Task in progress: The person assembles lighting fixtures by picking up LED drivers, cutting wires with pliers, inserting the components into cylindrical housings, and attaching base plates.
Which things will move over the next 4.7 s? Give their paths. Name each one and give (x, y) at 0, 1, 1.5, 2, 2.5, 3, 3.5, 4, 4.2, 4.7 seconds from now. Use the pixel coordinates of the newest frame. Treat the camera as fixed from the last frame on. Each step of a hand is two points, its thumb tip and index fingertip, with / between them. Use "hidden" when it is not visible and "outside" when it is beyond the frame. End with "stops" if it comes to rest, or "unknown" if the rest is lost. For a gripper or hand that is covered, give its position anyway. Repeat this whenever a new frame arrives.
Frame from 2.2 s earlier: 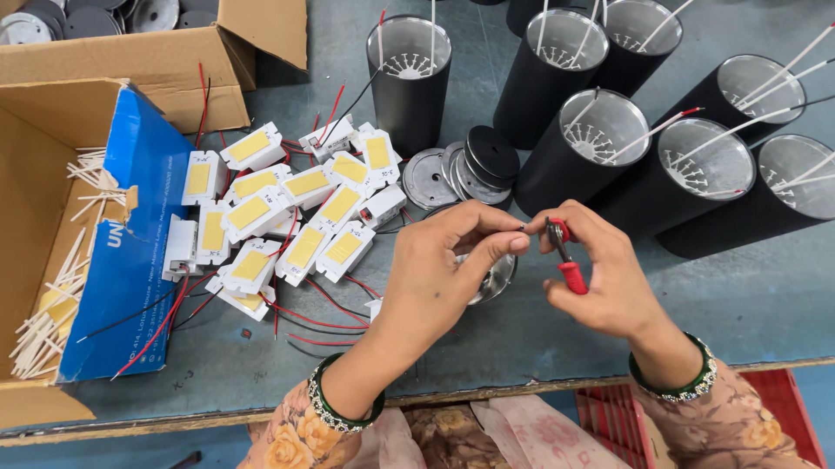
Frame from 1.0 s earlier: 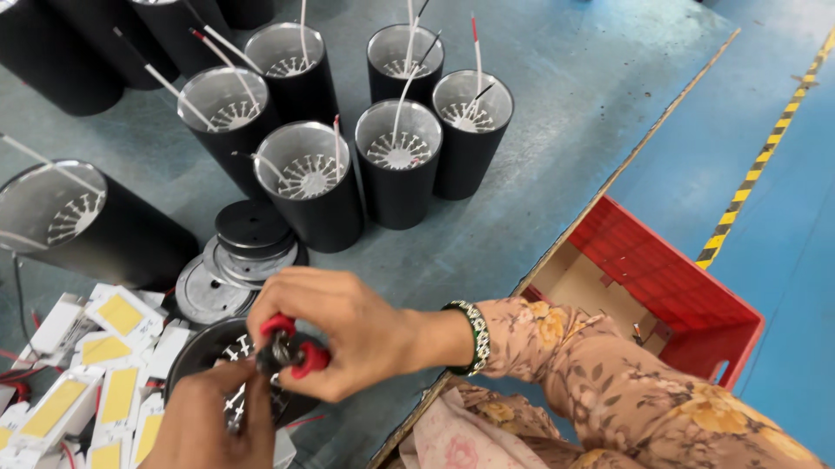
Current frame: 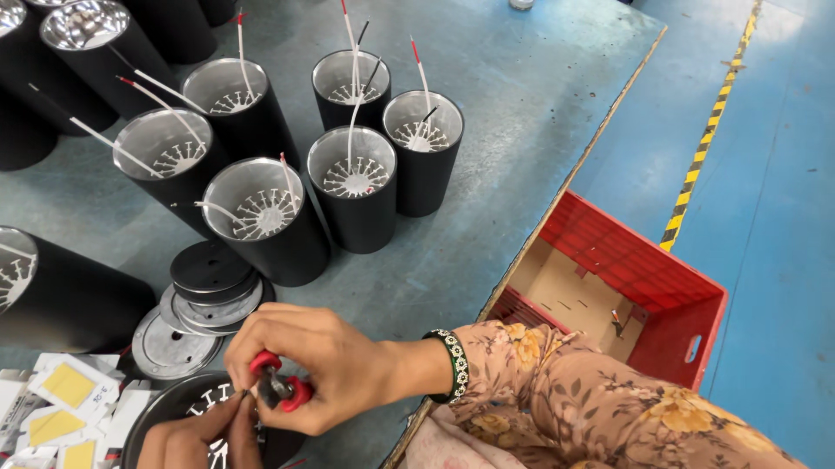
red-handled cutting pliers: (278, 386) (322, 328) (323, 323) (325, 319) (326, 317) (329, 315) (331, 314) (331, 311) (333, 308) (335, 303)
black wire with white sleeve: (245, 392) (257, 361) (263, 343) (265, 340) (266, 339) stops
left hand: (249, 394)/(229, 411) (238, 402)/(235, 385) (261, 363)/(255, 345) (266, 358)/(255, 342) (268, 358)/(257, 337) (269, 355)/(253, 337) (270, 353)/(251, 338) (271, 351)/(251, 338) (272, 351)/(254, 339) (266, 349)/(263, 335)
right hand: (258, 399)/(259, 382) (317, 346)/(270, 306) (341, 339)/(280, 316) (335, 332)/(289, 317) (332, 330)/(286, 313) (335, 330)/(294, 313) (336, 329)/(296, 314) (339, 326)/(305, 314) (341, 324)/(308, 310) (345, 320)/(315, 306)

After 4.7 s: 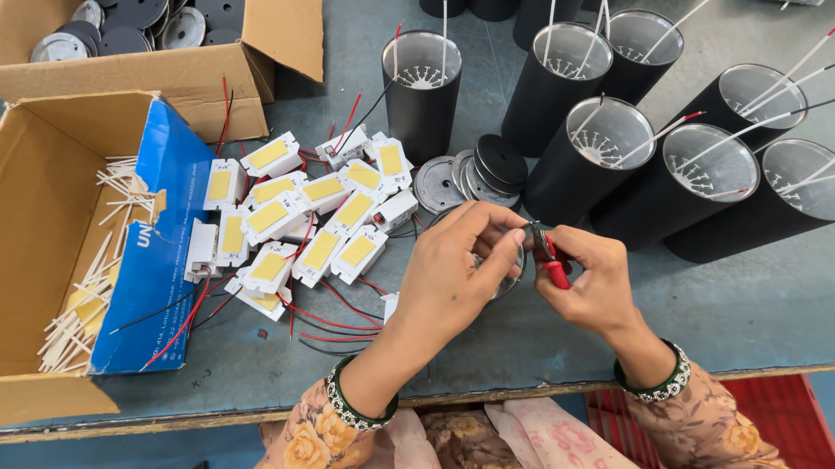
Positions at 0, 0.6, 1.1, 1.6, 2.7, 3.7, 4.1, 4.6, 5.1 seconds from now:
red-handled cutting pliers: (551, 254) (569, 249) (553, 246) (554, 242) (562, 261) (629, 282) (620, 286) (609, 287) (609, 287)
black cylindrical housing: (500, 268) (500, 268) (500, 268) (500, 268) (506, 288) (518, 291) (514, 271) (525, 261) (518, 231)
black wire with white sleeve: (524, 227) (522, 214) (523, 223) (523, 224) (546, 225) (543, 215) (542, 211) (562, 209) (468, 260)
left hand: (518, 237)/(518, 227) (517, 227)/(516, 223) (516, 231)/(516, 231) (515, 233)/(515, 232) (541, 233)/(538, 236) (532, 243)/(547, 235) (528, 219)/(531, 235) (548, 219)/(550, 208) (456, 245)/(451, 228)
right hand: (545, 272)/(536, 243) (555, 276)/(544, 232) (549, 266)/(537, 218) (550, 263)/(537, 214) (546, 300)/(533, 261) (605, 313)/(593, 256) (575, 307)/(582, 257) (585, 262)/(588, 226) (486, 235)/(483, 224)

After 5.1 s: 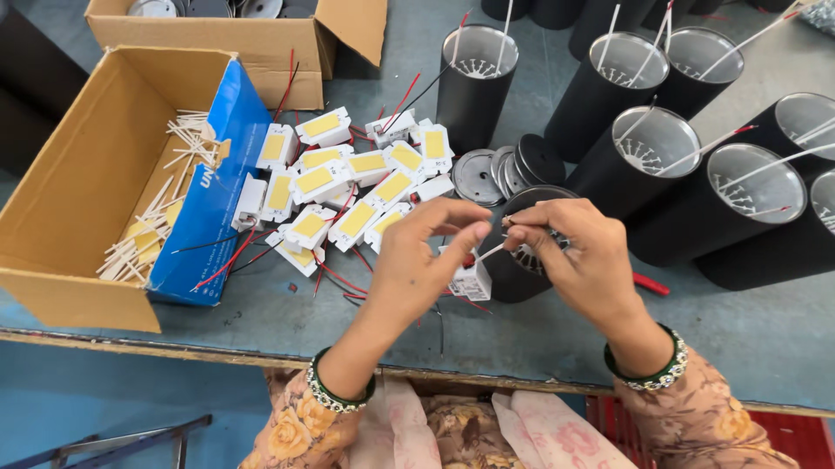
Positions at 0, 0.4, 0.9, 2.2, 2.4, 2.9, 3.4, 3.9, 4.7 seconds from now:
white LED driver with red and black leads: (471, 280) (471, 280) (471, 280) (494, 310) (496, 306) (502, 298) (496, 286) (491, 284) (488, 274)
black wire with white sleeve: (496, 248) (495, 247) (494, 249) (520, 268) (521, 263) (523, 263) (521, 266) (514, 264) (517, 256)
left hand: (487, 230)/(485, 213) (486, 237)/(481, 226) (488, 246)/(478, 239) (484, 306)/(497, 273) (487, 299)/(498, 272) (491, 304)/(496, 264) (494, 294)/(493, 261) (491, 296)/(491, 258) (494, 286)/(482, 252)
right hand: (517, 226)/(516, 215) (509, 240)/(512, 231) (505, 245)/(506, 234) (527, 282)/(528, 267) (535, 280)/(530, 268) (528, 286)/(524, 270) (530, 287)/(523, 273) (523, 286)/(518, 270) (518, 275)/(520, 263)

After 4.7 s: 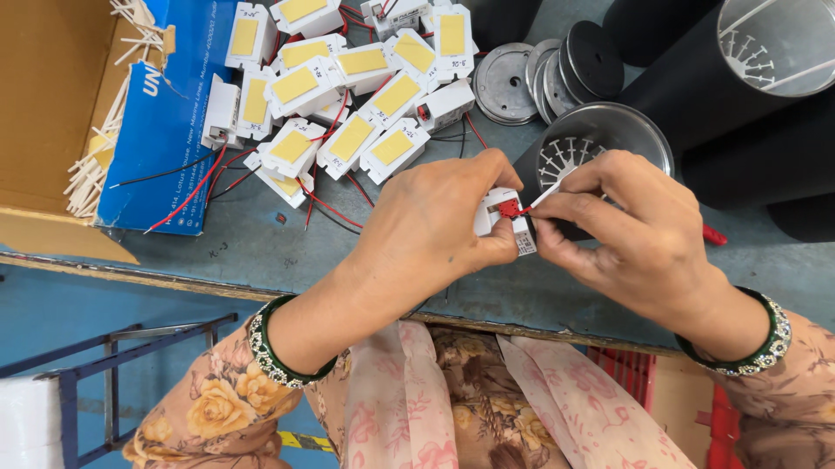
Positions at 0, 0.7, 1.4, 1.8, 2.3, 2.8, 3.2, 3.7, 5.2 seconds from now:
white LED driver with red and black leads: (506, 223) (510, 221) (513, 222) (513, 221) (516, 219) (515, 235) (517, 237) (516, 232) (502, 241)
black wire with white sleeve: (545, 194) (546, 199) (552, 199) (551, 198) (560, 191) (559, 191) (559, 196) (562, 196) (560, 214)
left hand: (512, 230)/(501, 187) (510, 229)/(503, 185) (511, 232)/(504, 189) (513, 228)/(506, 186) (516, 236)/(509, 189) (513, 231)/(514, 198) (515, 238)/(514, 198) (521, 239)/(516, 198) (514, 266)/(501, 208)
right hand: (543, 216)/(547, 204) (541, 219)/(550, 211) (540, 221)/(551, 215) (543, 219)/(552, 216) (544, 222)/(548, 210) (549, 218)/(558, 202) (552, 224)/(556, 215) (547, 230)/(555, 225) (551, 235)/(556, 213)

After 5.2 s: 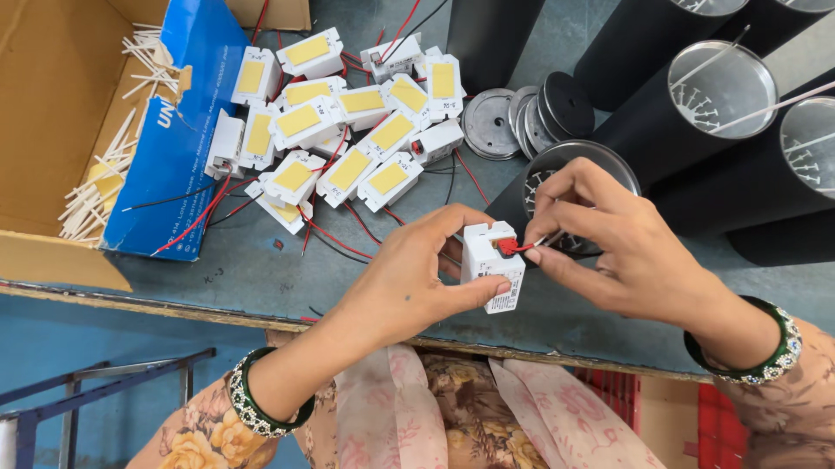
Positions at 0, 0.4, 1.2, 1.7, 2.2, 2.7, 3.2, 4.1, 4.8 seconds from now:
white LED driver with red and black leads: (493, 264) (484, 243) (613, 125) (608, 129) (609, 129) (603, 146) (597, 148) (594, 143) (585, 157)
black wire with white sleeve: (545, 240) (533, 197) hidden hidden hidden hidden hidden hidden hidden
yellow adhesive backing strip: hidden hidden (599, 125) (587, 128) (587, 128) (582, 145) (579, 148) (572, 136) (564, 148)
left hand: (504, 288)/(490, 235) (481, 217)/(496, 211) (559, 171)/(564, 147) (554, 185)/(561, 161) (563, 186)/(556, 169) (564, 176)/(551, 165) (543, 177)/(540, 145) (553, 185)/(553, 162) (539, 161)/(524, 150)
right hand: (537, 259)/(541, 239) (521, 246)/(519, 189) (689, 125)/(623, 105) (678, 133)/(620, 99) (673, 136)/(619, 100) (671, 136)/(604, 123) (672, 136)/(606, 123) (648, 144)/(599, 121) (652, 150)/(588, 120)

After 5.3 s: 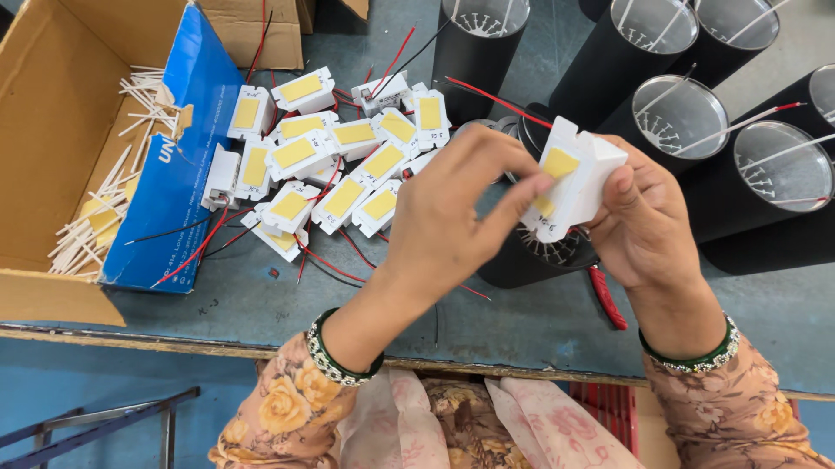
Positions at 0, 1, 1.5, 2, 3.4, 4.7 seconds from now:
white LED driver with red and black leads: (571, 179) (577, 175) (619, 156) hidden (604, 215) (571, 222)
yellow adhesive backing strip: (555, 169) (538, 194) (142, 72) hidden hidden hidden
left hand: (539, 182)/(524, 166) (536, 211)/(522, 204) (149, 75)/(131, 84) (92, 178)/(54, 177) (523, 190)/(549, 179) (526, 230)/(595, 159)
right hand: (630, 171)/(574, 146) (633, 175)/(584, 147) (663, 159)/(631, 141) unknown

